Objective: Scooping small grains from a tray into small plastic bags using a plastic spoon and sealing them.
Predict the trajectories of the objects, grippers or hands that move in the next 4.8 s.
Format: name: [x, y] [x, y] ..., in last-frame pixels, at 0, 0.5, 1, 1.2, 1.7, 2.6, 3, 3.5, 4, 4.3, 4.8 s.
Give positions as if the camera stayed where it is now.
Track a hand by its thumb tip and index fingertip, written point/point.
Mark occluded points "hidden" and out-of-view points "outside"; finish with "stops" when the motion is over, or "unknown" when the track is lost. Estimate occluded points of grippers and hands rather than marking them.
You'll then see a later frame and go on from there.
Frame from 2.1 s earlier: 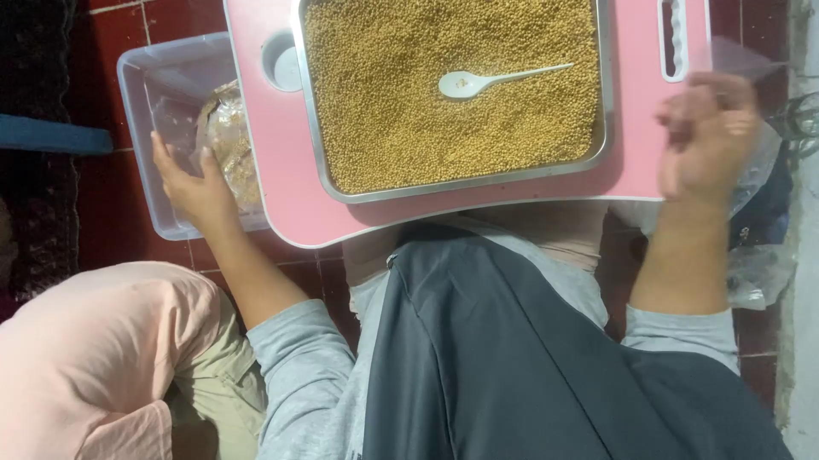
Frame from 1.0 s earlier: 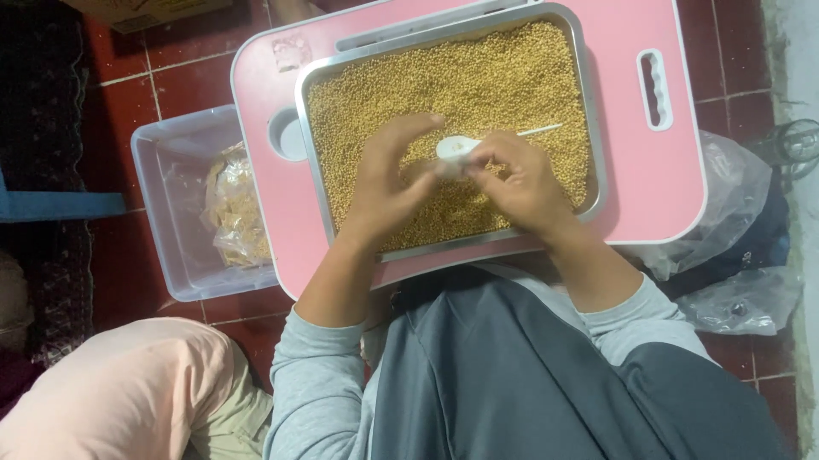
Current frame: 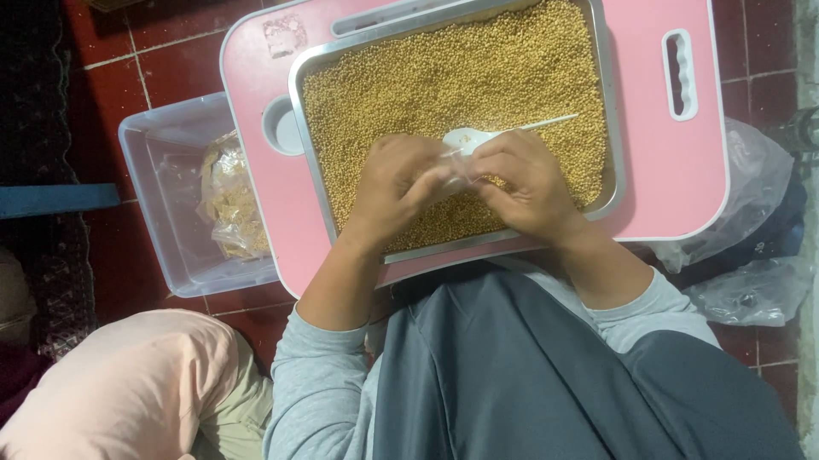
white plastic spoon: [491, 135] [491, 135] [491, 135] [492, 135] [495, 130] [539, 87] [530, 100] [540, 110] [523, 111] [506, 118] [469, 130]
small clear zip bag: [457, 172] [447, 166] [434, 154] [414, 140] [399, 127] [401, 126] [410, 127] [416, 131] [423, 138] stops
left hand: [452, 171]/[452, 153] [471, 198]/[463, 133] [458, 185]/[443, 133] [436, 156]/[419, 123] [426, 141]/[404, 106] [430, 140]/[406, 101] [438, 143]/[415, 104] [443, 150]/[422, 108] [448, 160]/[428, 116] [450, 161]/[427, 115] [456, 163]/[433, 121]
right hand: [465, 181]/[465, 177] [458, 180]/[463, 176] [480, 157]/[483, 144] [521, 122]/[523, 108] [538, 118]/[534, 121] [592, 86]/[581, 91] [569, 97]/[565, 101] [585, 102]/[571, 106] [578, 111]/[566, 107] [557, 109]/[549, 110] [502, 102]/[503, 109]

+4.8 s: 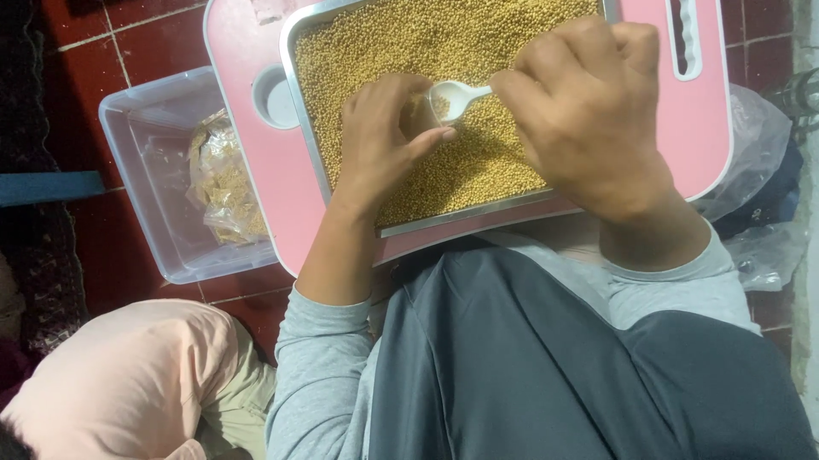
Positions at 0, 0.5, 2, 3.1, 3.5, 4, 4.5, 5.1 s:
white plastic spoon: [471, 95] [523, 64] [481, 109] stops
small clear zip bag: [426, 110] [417, 103] [448, 125] [453, 121] [454, 122] [452, 124] [450, 127] [435, 108]
left hand: [456, 136]/[430, 91] [442, 121]/[421, 79] [443, 122]/[459, 137] [439, 117]/[446, 120] [451, 125]/[450, 125] [438, 119]/[436, 122] [449, 127]/[441, 131] [412, 103]/[407, 103]
right hand: [506, 63]/[506, 71] [575, 54]/[568, 54] [459, 129]/[461, 123] [469, 120]/[473, 122] [460, 124]/[468, 128] [469, 122]/[474, 124] [456, 126]/[463, 131] [451, 129]/[448, 127]

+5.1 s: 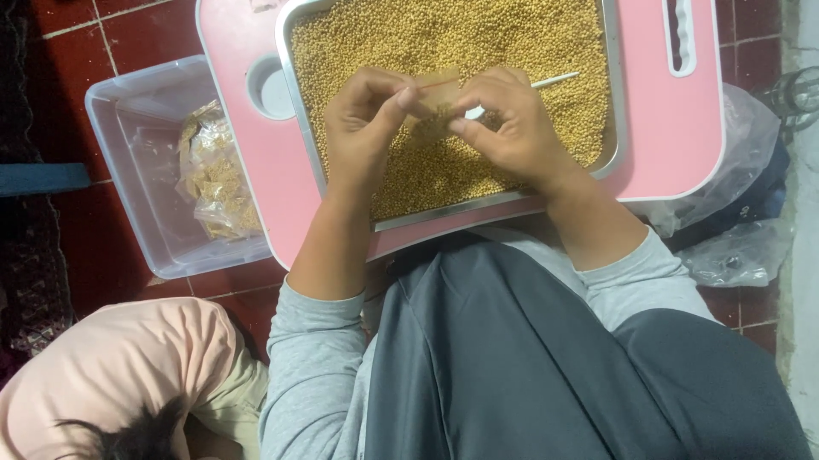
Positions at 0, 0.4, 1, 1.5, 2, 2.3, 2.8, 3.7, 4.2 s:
small clear zip bag: [435, 102] [438, 99] [441, 112] [435, 110] [447, 110] [449, 108] [448, 103] [444, 108] [451, 109]
left hand: [412, 97]/[407, 97] [428, 108]/[425, 100] [434, 114]/[432, 109] [422, 102]/[431, 115] [445, 118]/[440, 114] [437, 113]/[429, 113] [436, 98]/[443, 96] [446, 118]/[433, 113] [446, 119]/[441, 118]
right hand: [451, 124]/[447, 122] [456, 117]/[463, 111] [443, 120]/[449, 122] [457, 117]/[454, 97] [455, 115]/[463, 119] [471, 102]/[471, 105] [460, 104]/[462, 101] [451, 120]/[450, 101] [461, 108]/[466, 97]

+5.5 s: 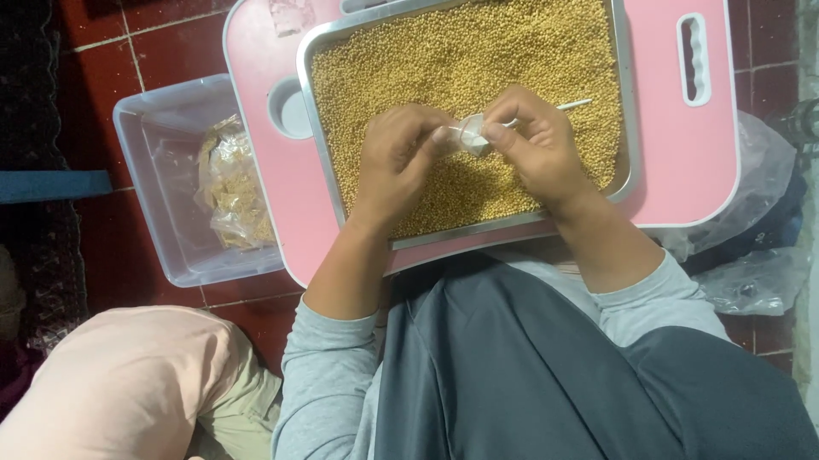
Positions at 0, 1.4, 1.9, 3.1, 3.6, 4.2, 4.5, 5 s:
small clear zip bag: [466, 133] [456, 126] [461, 119] [443, 115] [432, 108] [466, 113] [464, 132] [471, 126]
left hand: [451, 134]/[453, 138] [455, 140]/[445, 107] [446, 130]/[451, 110] [450, 114]/[444, 95] [428, 109]/[416, 113] [455, 139]/[450, 83] [468, 155]/[466, 146] [466, 151]/[474, 147]
right hand: [478, 131]/[480, 137] [482, 139]/[492, 138] [473, 131]/[480, 132] [469, 128]/[467, 131] [460, 136]/[465, 136] [501, 108]/[503, 114] [492, 113]/[493, 121] [494, 118]/[502, 126]

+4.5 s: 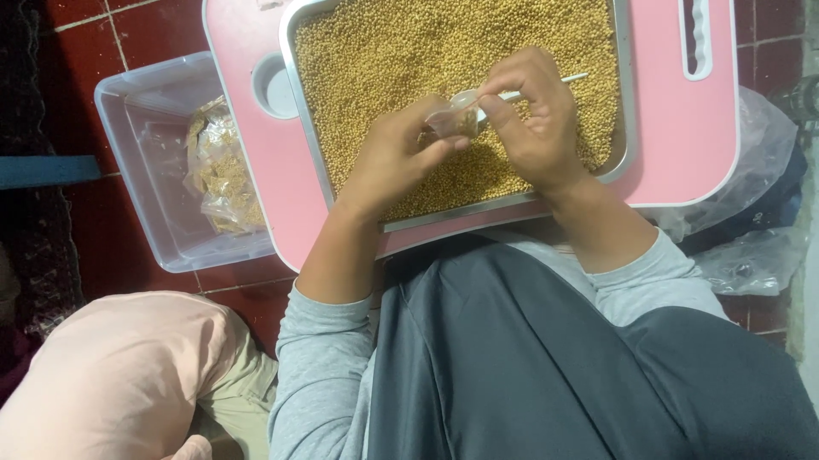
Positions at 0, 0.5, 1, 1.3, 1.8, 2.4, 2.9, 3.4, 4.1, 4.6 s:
small clear zip bag: [457, 116] [464, 110] [457, 120] [455, 128] [452, 125] [448, 121] [455, 118] [432, 91] [166, 179] hidden
left hand: [462, 140]/[459, 131] [460, 136]/[467, 132] [449, 119]/[449, 119] [457, 124]/[447, 129] [451, 120]/[446, 131] [448, 115]/[444, 124] [449, 115]/[443, 121] [396, 91]/[394, 89] [157, 200]/[145, 204] [212, 200]/[170, 197]
right hand: [485, 95]/[487, 104] [488, 101]/[496, 109] [461, 119]/[469, 119] [459, 121]/[467, 129] [456, 119]/[467, 125] [455, 118]/[461, 123] [466, 103]/[471, 114] unknown

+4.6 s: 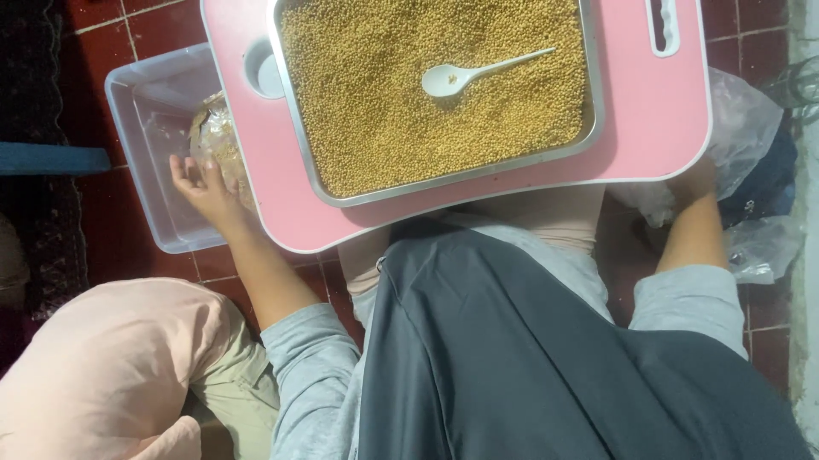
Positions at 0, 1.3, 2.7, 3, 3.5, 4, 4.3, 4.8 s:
small clear zip bag: hidden outside [417, 12] [416, 7] [435, 27] [425, 37] [423, 31] [425, 30]
left hand: [211, 163]/[171, 158] [412, 3]/[405, 13] [401, 12]/[407, 10] [404, 9]/[412, 8] [415, 18]/[429, 21] [452, 60]/outside [452, 59]/outside [452, 66]/outside
right hand: [668, 155]/[681, 146] [453, 21]/[456, 6] [449, 12]/outside [447, 31]/outside [451, 38]/[440, 28] [440, 26]/[435, 27] [441, 16]/[437, 8] [442, 18]/[433, 19]

